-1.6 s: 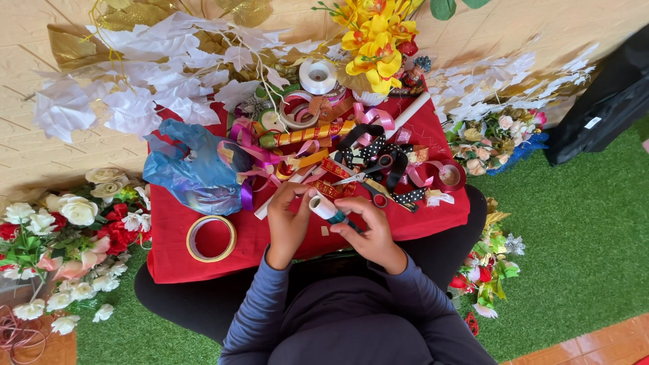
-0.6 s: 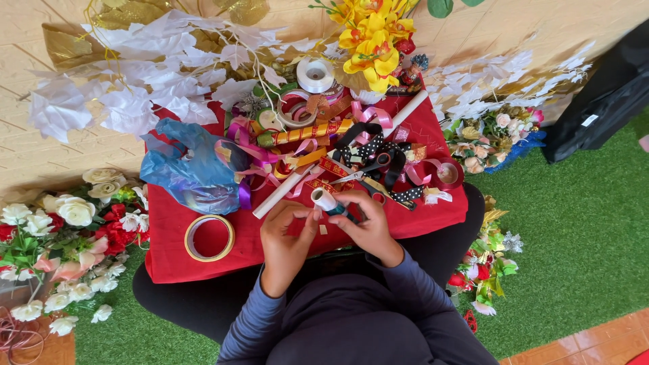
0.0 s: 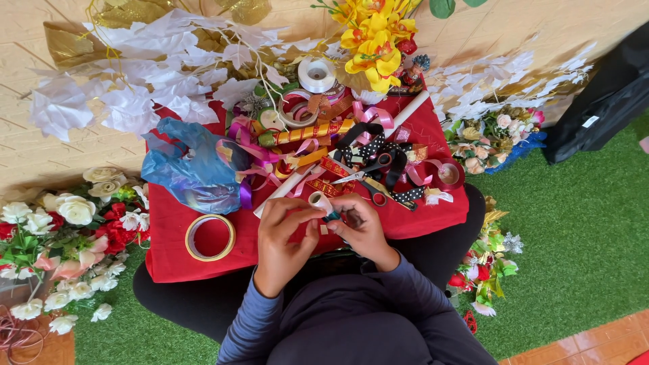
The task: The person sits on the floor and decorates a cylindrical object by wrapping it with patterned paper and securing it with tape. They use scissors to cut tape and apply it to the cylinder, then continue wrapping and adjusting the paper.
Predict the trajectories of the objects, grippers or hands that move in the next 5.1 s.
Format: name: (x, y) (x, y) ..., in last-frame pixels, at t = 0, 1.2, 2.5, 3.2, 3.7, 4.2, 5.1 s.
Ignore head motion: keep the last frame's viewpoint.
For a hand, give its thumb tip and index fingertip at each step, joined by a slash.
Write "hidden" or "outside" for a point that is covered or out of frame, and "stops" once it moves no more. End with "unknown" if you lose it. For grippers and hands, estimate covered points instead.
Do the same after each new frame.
white tube wrapped in teal striped paper: (331, 212) (319, 252) (330, 236) (328, 236) (328, 236) (328, 234) (355, 225)
left hand: (313, 218)/(323, 211) (308, 223)/(307, 206) (315, 221)/(313, 199) (298, 201)/(305, 195) (292, 199)/(300, 193) (299, 197)/(307, 190) (327, 204)/(323, 172)
right hand: (327, 223)/(330, 201) (307, 236)/(305, 219) (323, 230)/(323, 205) (327, 238)/(326, 217) (329, 237)/(324, 220) (329, 234)/(321, 219) (352, 207)/(343, 188)

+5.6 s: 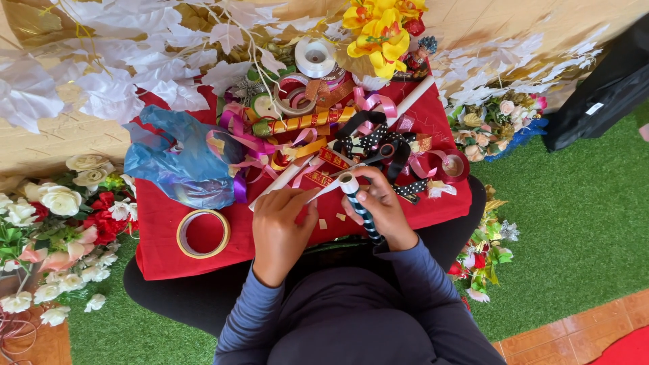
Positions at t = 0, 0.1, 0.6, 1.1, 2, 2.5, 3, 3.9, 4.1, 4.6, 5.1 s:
white tube wrapped in teal striped paper: (362, 213) (363, 211) (348, 186) (355, 212) (329, 218) (328, 231) (326, 224) (317, 216) (316, 217) (265, 238) (242, 249)
left hand: (312, 202)/(315, 196) (309, 203)/(313, 196) (310, 204)/(305, 210) (308, 201)/(305, 210) (299, 195)/(297, 218) (297, 221)/(321, 215) (299, 227)/(314, 203) (311, 231)/(304, 204) (309, 231)/(308, 203) (268, 252)/(274, 222) (244, 258)/(251, 233)
right hand: (360, 190)/(350, 169) (360, 189)/(352, 169) (346, 188)/(345, 160) (310, 204)/(303, 191) (310, 223)/(309, 212) (317, 241)/(313, 226) (319, 232)/(315, 218) (332, 244)/(309, 224) (338, 238)/(312, 224) (404, 177)/(400, 162) (385, 181)/(371, 154)

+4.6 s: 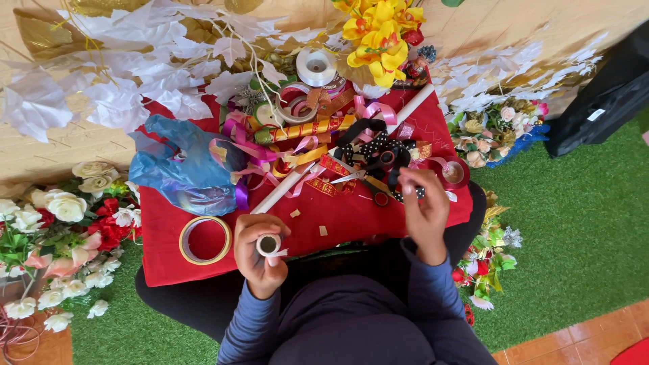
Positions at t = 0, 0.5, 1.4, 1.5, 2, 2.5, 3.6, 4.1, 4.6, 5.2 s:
white tube wrapped in teal striped paper: (268, 245) (245, 256) (264, 237) (268, 237) (271, 238) (289, 245) (286, 251) (291, 240) (316, 237) (321, 242)
black-handled scissors: (365, 174) (365, 174) (363, 179) (365, 179) (360, 188) (355, 184) (360, 187) stops
left hand: (271, 260)/(277, 229) (247, 265)/(254, 240) (276, 225)/(279, 222) (280, 226)/(284, 223) (283, 228)/(288, 226) (305, 236)/(307, 224) (303, 244)/(305, 232) (300, 233)/(306, 228) (327, 234)/(325, 219) (325, 242)/(321, 210)
right hand: (406, 185)/(402, 170) (386, 188)/(373, 162) (393, 197)/(383, 168) (391, 196)/(382, 170) (370, 203)/(377, 179) (355, 194)/(350, 183) (366, 232)/(368, 217) (367, 218)/(366, 210) (331, 232)/(330, 230) (334, 234)/(337, 238)

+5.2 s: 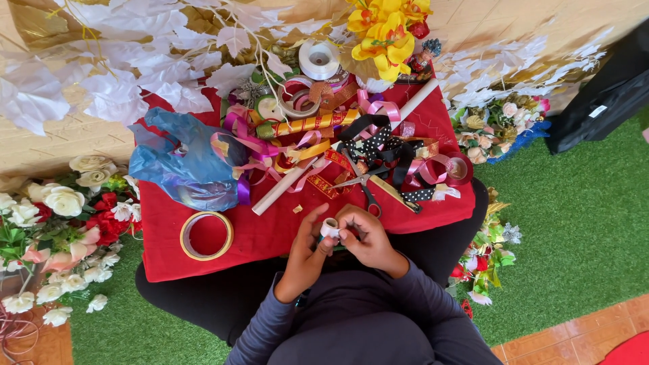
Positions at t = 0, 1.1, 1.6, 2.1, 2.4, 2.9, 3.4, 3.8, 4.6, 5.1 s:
white tube wrapped in teal striped paper: (324, 237) (314, 235) (298, 233) (273, 248) (274, 250) (289, 258) (190, 329) (178, 319) (269, 272) (274, 278)
black-handled scissors: (364, 182) (364, 182) (364, 182) (364, 182) (363, 182) (397, 179) (396, 167) (395, 164) (368, 193) (354, 203)
yellow tape roll: (207, 235) (207, 235) (207, 235) (207, 235) (207, 235) (207, 235) (207, 235) (202, 241) (295, 232) (311, 242)
left hand: (328, 237)/(324, 205) (323, 232)/(319, 220) (310, 227)/(308, 216) (291, 238)/(286, 222) (293, 241)/(288, 224) (311, 248)/(309, 231) (241, 279)/(235, 265) (232, 273)/(225, 255) (290, 268)/(293, 255) (303, 278)/(308, 264)
right hand: (338, 229)/(341, 233) (326, 229)/(329, 230) (367, 204)/(367, 200) (394, 171)/(383, 161) (378, 176)/(379, 162) (403, 172)/(404, 162) (400, 177)/(394, 172) (401, 178)/(384, 173) (377, 229)/(364, 200) (333, 231)/(338, 219)

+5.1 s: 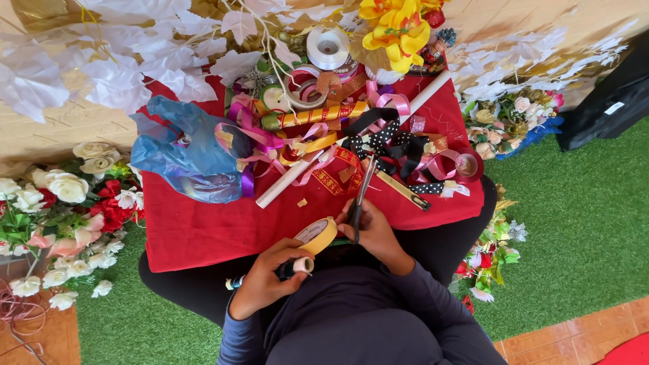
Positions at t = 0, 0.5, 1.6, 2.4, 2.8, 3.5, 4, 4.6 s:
white tube wrapped in teal striped paper: (278, 272) (270, 278) (265, 281) (270, 277) stops
black-handled scissors: (361, 198) (362, 195) (373, 188) (376, 236) (375, 237) (356, 240) stops
yellow tape roll: (315, 236) (318, 234) (321, 231) (320, 222) (321, 222) stops
left hand: (307, 272)/(312, 258) (315, 270)/(318, 253) (315, 261)/(320, 249) (316, 247)/(319, 236) (317, 247)/(319, 236) (321, 251)/(324, 241) stops
right hand: (338, 226)/(343, 214) (337, 221)/(344, 210) (345, 215)/(351, 205) (383, 269)/(386, 244) (382, 268)/(384, 245) (362, 271)/(358, 255) (358, 274)/(356, 258) (361, 270)/(358, 260)

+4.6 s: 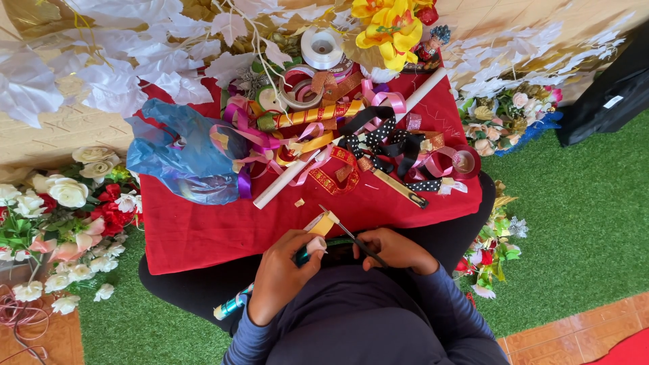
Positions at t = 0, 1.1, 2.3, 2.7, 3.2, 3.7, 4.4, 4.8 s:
white tube wrapped in teal striped paper: (270, 279) (242, 284) (242, 283) (243, 283) (240, 274) (228, 213) (312, 183) (316, 176)
black-handled scissors: (353, 238) (376, 195) (372, 191) stops
yellow tape roll: (319, 226) (276, 219) (277, 217) (277, 217) (271, 213) (253, 200) (255, 207) (255, 207)
small cut piece of tape: hidden (342, 175) (342, 196) (340, 196) (344, 188) (358, 180) (380, 158) (366, 145)
left hand: (319, 250)/(322, 241) (281, 245)/(278, 232) (282, 244)/(278, 230) (280, 244)/(276, 230) (269, 235)/(267, 225) (238, 199)/(230, 192) (317, 146)/(321, 132) (318, 133)/(321, 127)
right hand: (360, 268)/(356, 259) (397, 214)/(397, 190) (360, 196)/(355, 185) (345, 196)/(341, 190) (351, 190)/(349, 186) (361, 179)/(361, 178) (381, 157)/(380, 156) (370, 142)/(367, 142)

